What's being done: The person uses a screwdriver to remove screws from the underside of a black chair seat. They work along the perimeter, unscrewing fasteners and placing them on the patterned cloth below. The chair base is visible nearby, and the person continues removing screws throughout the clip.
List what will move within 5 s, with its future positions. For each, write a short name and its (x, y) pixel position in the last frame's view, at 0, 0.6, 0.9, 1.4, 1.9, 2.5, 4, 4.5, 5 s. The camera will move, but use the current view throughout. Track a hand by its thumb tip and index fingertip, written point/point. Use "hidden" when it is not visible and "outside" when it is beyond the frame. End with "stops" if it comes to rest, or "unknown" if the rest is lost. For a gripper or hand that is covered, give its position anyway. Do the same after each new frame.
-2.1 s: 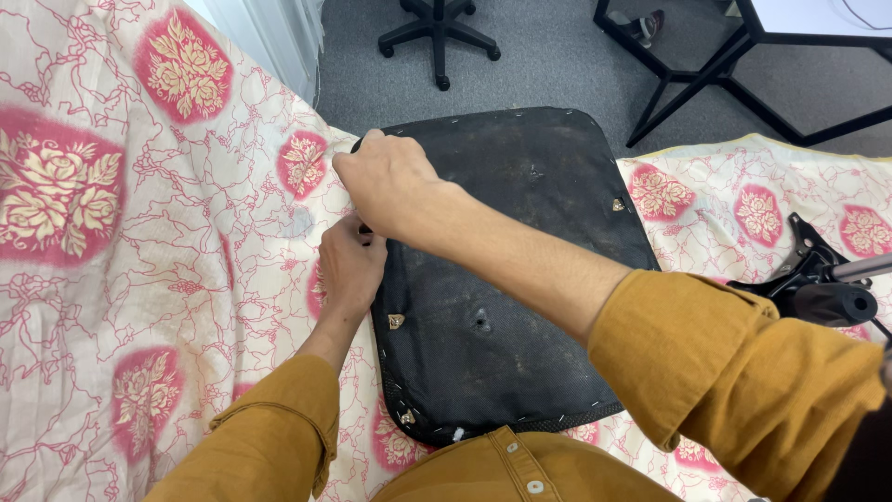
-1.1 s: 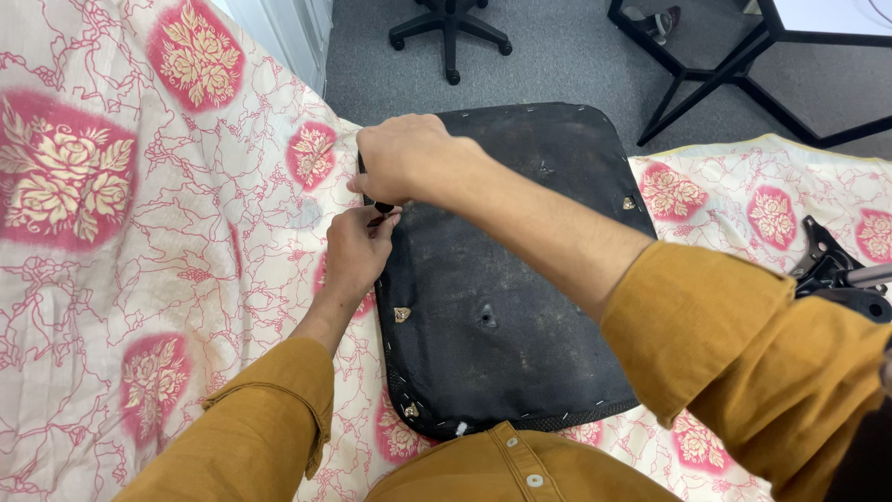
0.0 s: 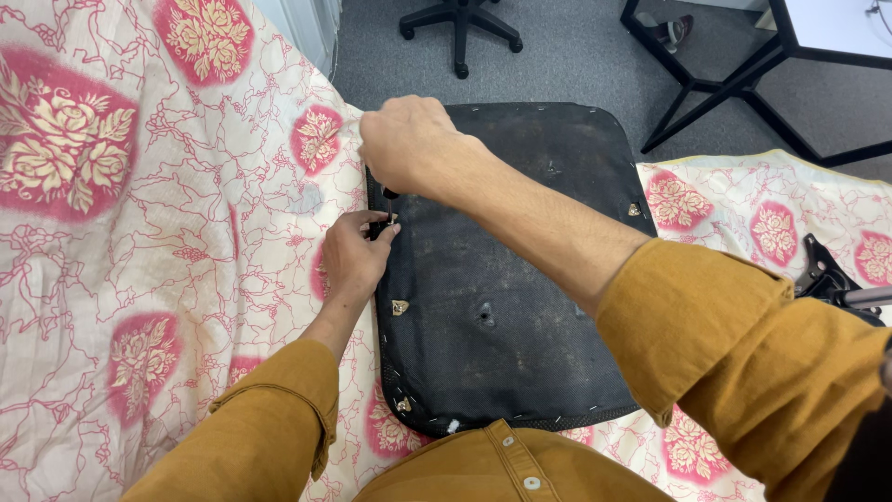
black-handled screwdriver: (389, 190) (389, 191) (388, 195) (389, 205) (395, 187) (394, 206) (408, 275) (391, 276) (390, 277)
left hand: (396, 227)/(383, 216) (394, 223)/(381, 219) (393, 221)/(379, 219) (392, 222)/(379, 216) (392, 224)/(382, 218) (397, 230)/(379, 215) (396, 302)/(385, 300) stops
right hand: (378, 155)/(393, 158) (402, 172)/(384, 170) (400, 171)/(384, 169) (374, 180)/(391, 169) (412, 173)/(397, 173) (388, 194)/(402, 183) (430, 273)/(410, 262) (401, 275)/(386, 266) (378, 264)/(389, 260)

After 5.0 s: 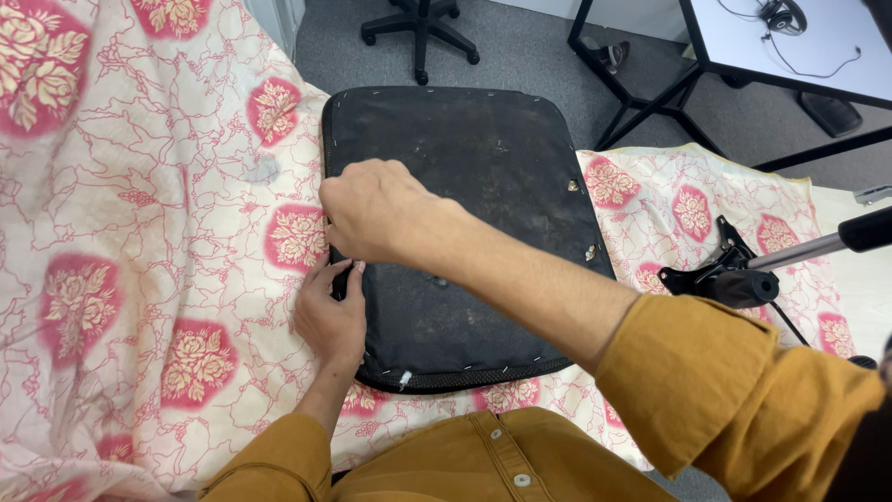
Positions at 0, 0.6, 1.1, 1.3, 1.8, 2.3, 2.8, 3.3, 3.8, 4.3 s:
black-handled screwdriver: (353, 235) (351, 234) (351, 250) (359, 254) (382, 264) (383, 313) (357, 338) (366, 332) (375, 327) (383, 323)
left hand: (357, 268)/(345, 265) (353, 264)/(344, 266) (354, 265)/(343, 263) (353, 263)/(343, 260) (365, 329)/(357, 319) (352, 363)/(338, 347) (347, 361)/(337, 349) (344, 366)/(336, 353) (345, 367)/(337, 352) (355, 354)/(347, 341)
right hand: (342, 221)/(354, 220) (356, 215)/(342, 200) (346, 226)/(347, 218) (335, 215)/(357, 214) (394, 264)/(383, 255) (394, 322)/(385, 312) (373, 346)/(361, 336) (343, 366)/(340, 348) (329, 332)/(349, 331) (384, 316)/(393, 303)

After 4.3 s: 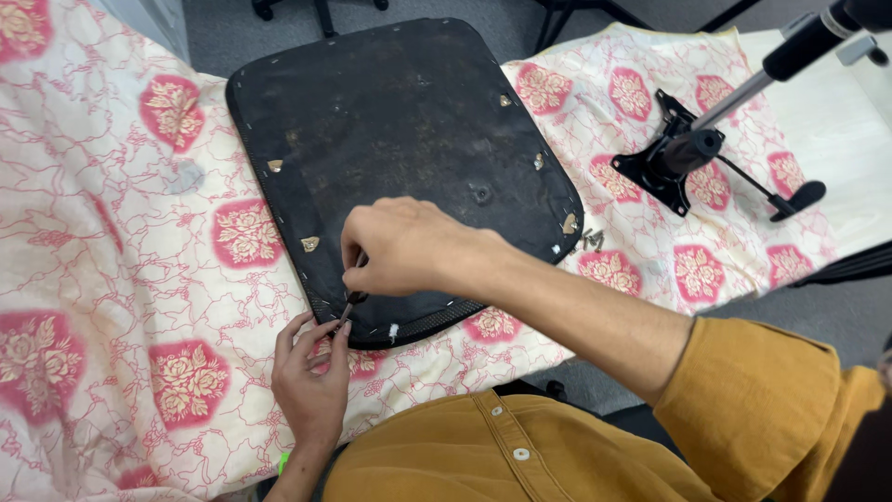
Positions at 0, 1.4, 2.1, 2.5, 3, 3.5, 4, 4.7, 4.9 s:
black-handled screwdriver: (357, 289) (531, 202) (572, 197) (629, 148) (634, 139) (632, 131) (625, 134) stops
black chair seat: (401, 179) (445, 184) (451, 184) (481, 156) stops
left hand: (345, 330)/(334, 320) (341, 262)/(319, 283) (337, 258)/(300, 262) (489, 221)/(470, 190) (567, 199)/(554, 168) (568, 182)/(559, 176) (557, 179)/(548, 176) stops
right hand: (354, 281)/(362, 268) (569, 171)/(556, 195) (612, 171)/(593, 192) (641, 132)/(641, 135) (633, 129)/(638, 127) (624, 136)/(627, 124) (615, 142)/(617, 126) (609, 149)/(612, 130) (610, 151)/(611, 132)

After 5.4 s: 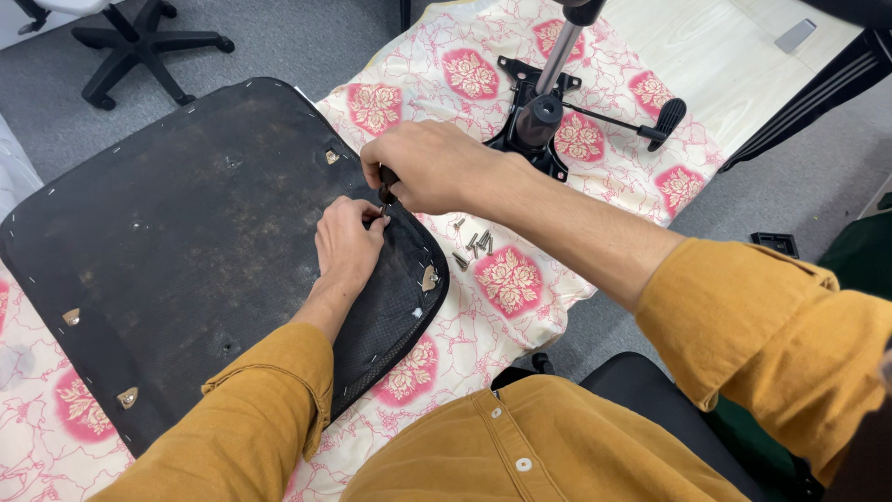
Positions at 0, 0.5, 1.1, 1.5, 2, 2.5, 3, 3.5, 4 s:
black-handled screwdriver: (386, 187) (376, 196) (371, 183) (372, 199) (370, 204) (367, 200) (371, 190) (376, 180) (371, 140)
left hand: (384, 219)/(377, 215) (390, 232)/(376, 211) (388, 256)/(373, 227) (391, 260)/(373, 226) (380, 235)/(365, 215) (379, 224)/(372, 216) (374, 223)/(369, 211) (379, 223)/(369, 208) (388, 209)/(355, 166)
right hand: (401, 186)/(385, 182) (384, 186)/(370, 180) (375, 197)/(368, 174) (395, 196)/(373, 193) (367, 191)/(383, 184) (374, 198)/(363, 185) (364, 198)/(369, 183) (388, 175)/(376, 169) (381, 129)/(365, 112)

